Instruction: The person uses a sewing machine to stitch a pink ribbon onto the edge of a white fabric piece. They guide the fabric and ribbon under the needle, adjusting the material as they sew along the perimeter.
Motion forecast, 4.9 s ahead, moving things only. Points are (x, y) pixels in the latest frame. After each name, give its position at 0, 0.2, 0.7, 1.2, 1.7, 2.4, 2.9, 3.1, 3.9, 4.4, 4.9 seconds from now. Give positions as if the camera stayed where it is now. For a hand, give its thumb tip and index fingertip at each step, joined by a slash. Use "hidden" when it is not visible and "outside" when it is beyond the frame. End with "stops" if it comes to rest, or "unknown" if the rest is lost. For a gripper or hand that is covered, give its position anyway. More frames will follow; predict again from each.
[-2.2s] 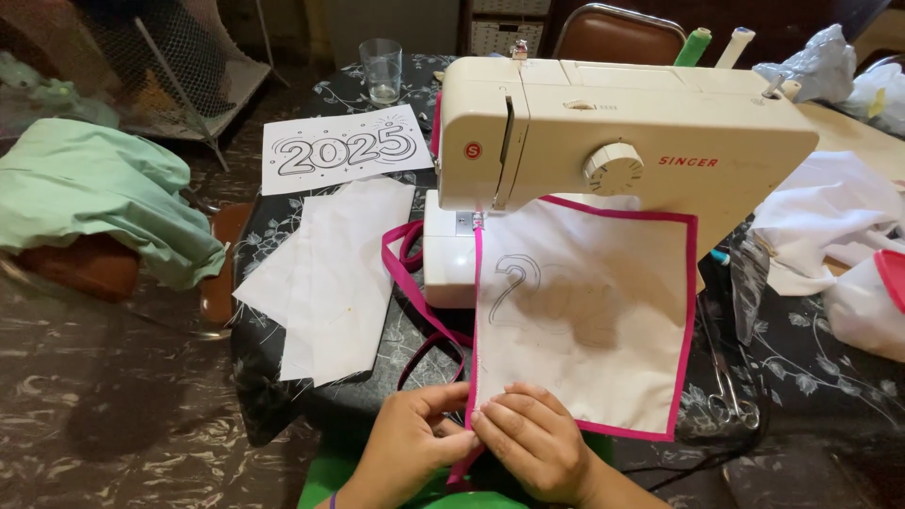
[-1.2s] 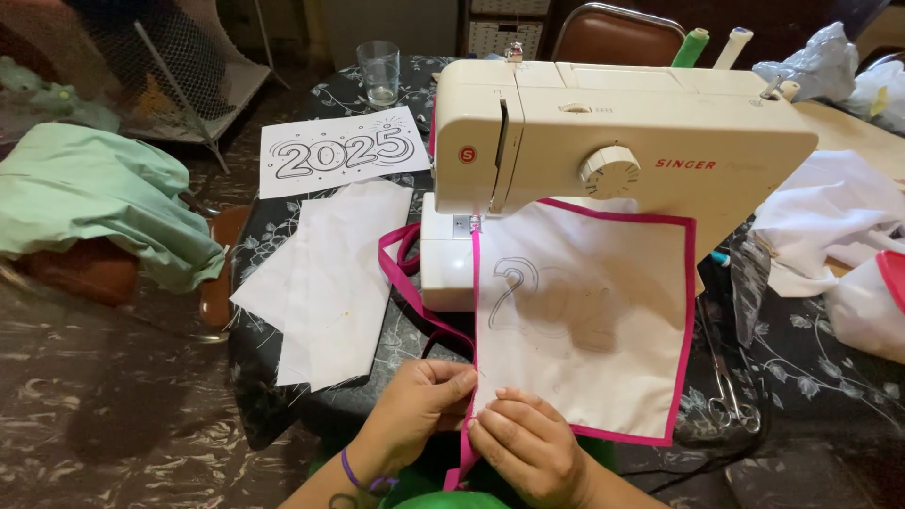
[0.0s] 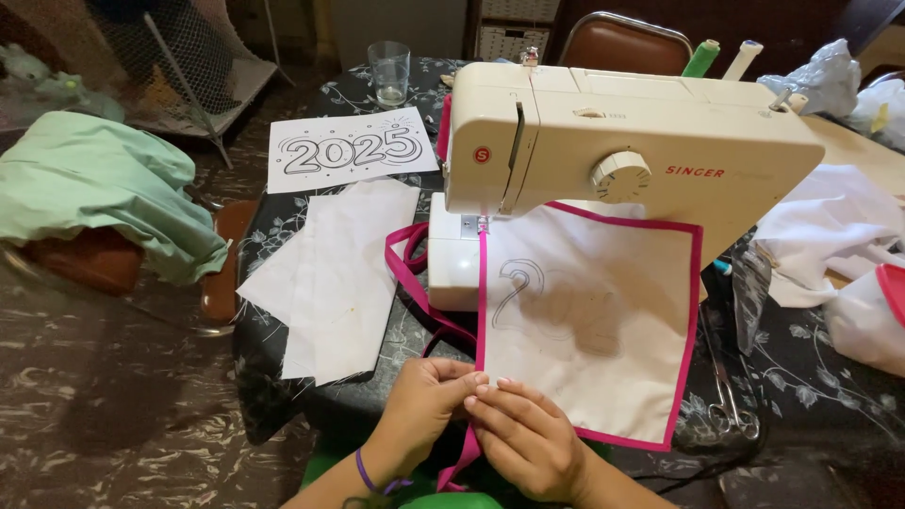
white fabric piece with pink trim: (587, 328) (586, 328) (588, 327) (591, 321) (589, 317) (590, 314) (589, 310) stops
pink ribbon: (477, 403) (476, 403) (481, 400) (482, 383) (482, 373) (481, 368) stops
left hand: (488, 378)/(491, 380) (487, 378)/(489, 382) (474, 353)/(475, 346) (492, 298)/(488, 288) (487, 302)/(488, 311) (490, 298)/(482, 298) (496, 286)/(494, 274) (496, 286)/(493, 274) (491, 277)/(492, 271) (489, 275)/(490, 267) (486, 270)/(488, 268)
right hand: (479, 432)/(481, 433) (479, 432)/(478, 428) (478, 425)/(494, 432) (476, 417)/(490, 424) (483, 430)/(476, 411) (475, 417)/(472, 406) (473, 410)/(472, 406) (472, 408)/(471, 407) (476, 408)/(475, 400) (481, 406)/(479, 395) (483, 398)/(482, 388)

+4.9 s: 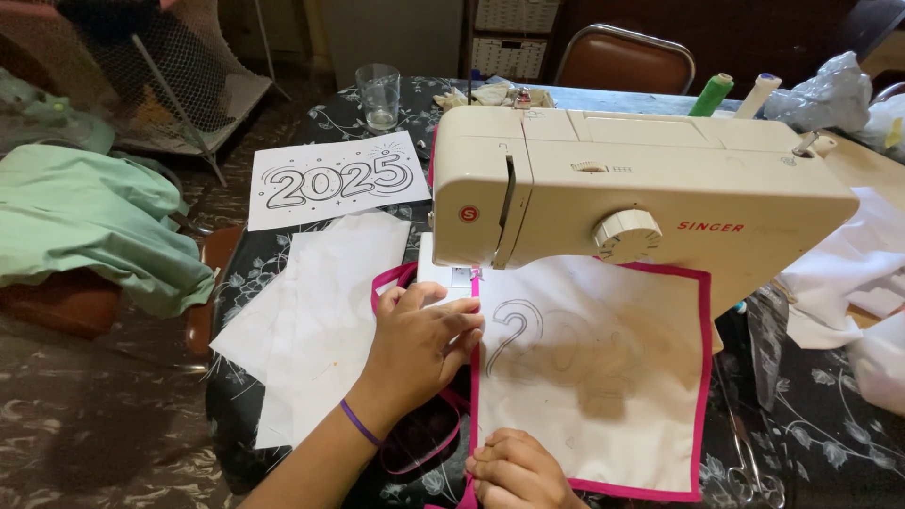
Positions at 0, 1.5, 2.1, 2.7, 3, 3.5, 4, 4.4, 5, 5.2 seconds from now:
white fabric piece with pink trim: (590, 372) (586, 358) (586, 354) (585, 349) (584, 346) (584, 345) (583, 342) (583, 340) stops
pink ribbon: (474, 438) (475, 427) (476, 423) (477, 418) (477, 415) (477, 411) (476, 409) (476, 408) (478, 400) (478, 398)
left hand: (477, 332)/(478, 328) (479, 315)/(480, 324) (478, 307)/(480, 326) (476, 301)/(474, 322) (473, 300)/(471, 323) (481, 299)/(460, 300) (480, 297)/(456, 302) (477, 292)/(453, 303) stops
right hand: (474, 481)/(473, 466) (471, 470)/(484, 471) (475, 461)/(489, 467) (476, 450)/(489, 461) (476, 447)/(489, 459) (476, 441)/(488, 453) (472, 436)/(487, 448) (475, 437)/(487, 446) (476, 432)/(484, 436) (478, 429)/(484, 432)

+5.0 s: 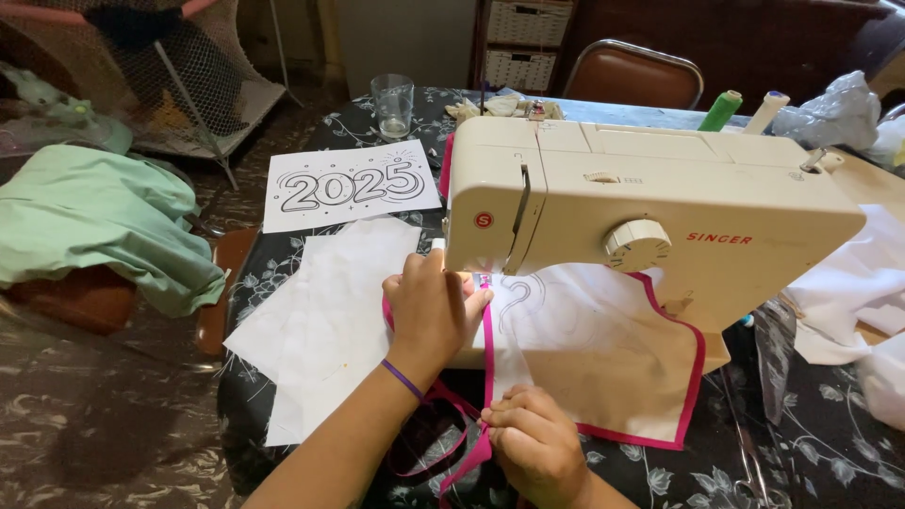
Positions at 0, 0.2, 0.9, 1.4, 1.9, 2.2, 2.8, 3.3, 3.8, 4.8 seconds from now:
white fabric piece with pink trim: (591, 344) (591, 342) (590, 337) (588, 336) (586, 333) (586, 332) (585, 329) (584, 325) (583, 321) (576, 319)
left hand: (491, 294)/(464, 306) (489, 293)/(463, 302) (478, 357)/(491, 328) (475, 352)/(489, 335) (470, 353)/(486, 330) (473, 359)/(487, 329) (477, 350)/(484, 320) (482, 353)/(487, 315) (482, 359)/(487, 312) (478, 367)/(484, 300)
right hand: (488, 435)/(494, 439) (490, 432)/(494, 435) (485, 428)/(498, 435) (484, 426)/(495, 432) (485, 418)/(497, 427) (486, 413)/(497, 423) (489, 408)/(494, 416) (491, 402)/(495, 407) (492, 393)/(498, 400) (490, 378)/(497, 388)

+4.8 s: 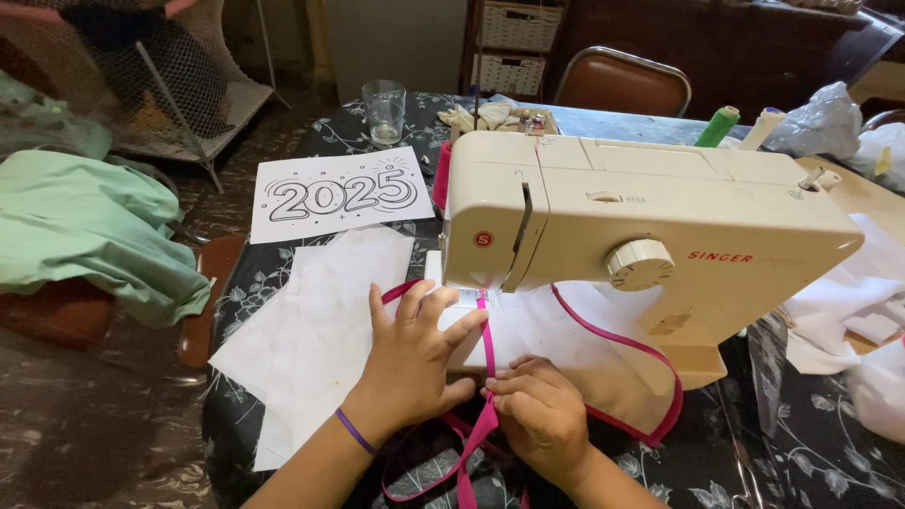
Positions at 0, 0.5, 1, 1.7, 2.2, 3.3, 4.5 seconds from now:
pink ribbon: (488, 411) (483, 406) (483, 405) (481, 401) (480, 398) (482, 389) (467, 401)
left hand: (475, 384)/(481, 316) (469, 384)/(485, 331) (472, 384)/(483, 326) (472, 388)/(481, 320) (472, 384)/(486, 329) (471, 383)/(485, 328) (466, 381)/(496, 332)
right hand: (490, 400)/(497, 409) (485, 390)/(495, 402) (485, 386)/(494, 399) (483, 376)/(490, 389) (484, 377)/(493, 387) (516, 401)/(488, 350) (508, 365)/(515, 360)

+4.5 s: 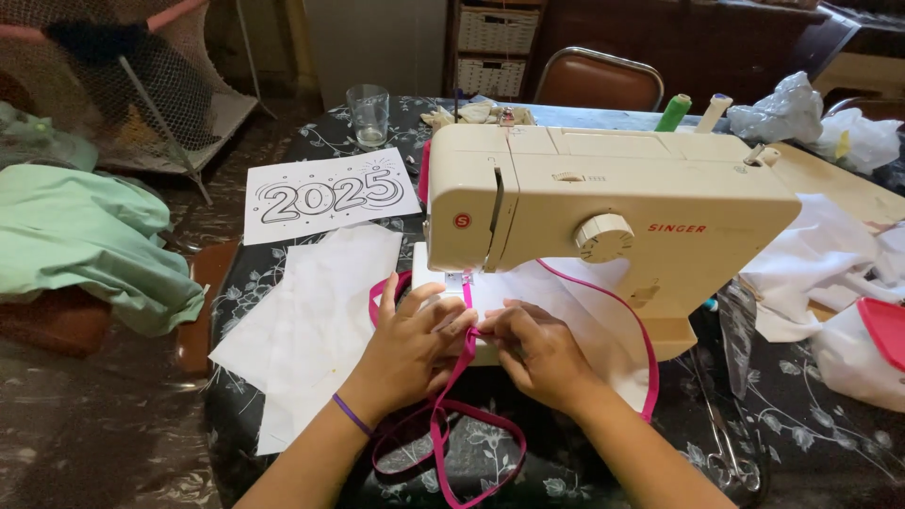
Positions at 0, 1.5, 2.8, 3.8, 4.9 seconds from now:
white fabric piece with pink trim: (563, 304) (561, 289) stops
pink ribbon: (454, 378) (464, 354) (469, 352) stops
left hand: (453, 361)/(478, 313) (467, 334)/(467, 334) (464, 327)/(461, 323) (463, 328)/(470, 326) (463, 334)/(470, 327)
right hand: (490, 342)/(497, 337) (498, 314)/(477, 318) (496, 316)/(476, 317) (491, 312)/(488, 324) (507, 308)/(503, 284)

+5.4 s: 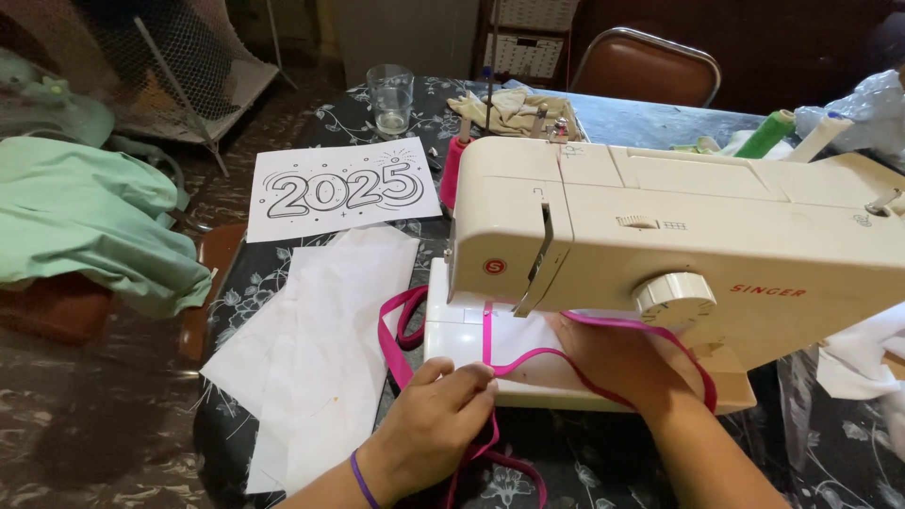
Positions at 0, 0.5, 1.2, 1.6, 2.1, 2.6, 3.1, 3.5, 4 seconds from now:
white fabric piece with pink trim: (601, 348) (641, 339) (630, 352) (631, 352) (630, 347) (631, 348) (635, 346) (638, 345) (643, 342)
pink ribbon: (495, 427) (498, 423) (500, 420) (502, 417) (502, 418) (505, 418) (515, 417) (512, 417) (506, 416)
left hand: (483, 391)/(490, 385) (480, 392)/(494, 376) (481, 392)/(494, 374) (481, 393)/(496, 372) (485, 394)/(495, 374) (492, 392)/(490, 377) (487, 382)/(496, 358) (491, 383)/(496, 363) (494, 377)/(500, 350)
right hand: (557, 325)/(539, 322) (555, 332)/(548, 334) (535, 362)/(526, 328) (537, 358)/(528, 322) (536, 352)/(527, 320) (533, 345)/(527, 322) (533, 339)/(528, 319) (535, 333)/(530, 324) (539, 326)/(557, 355)

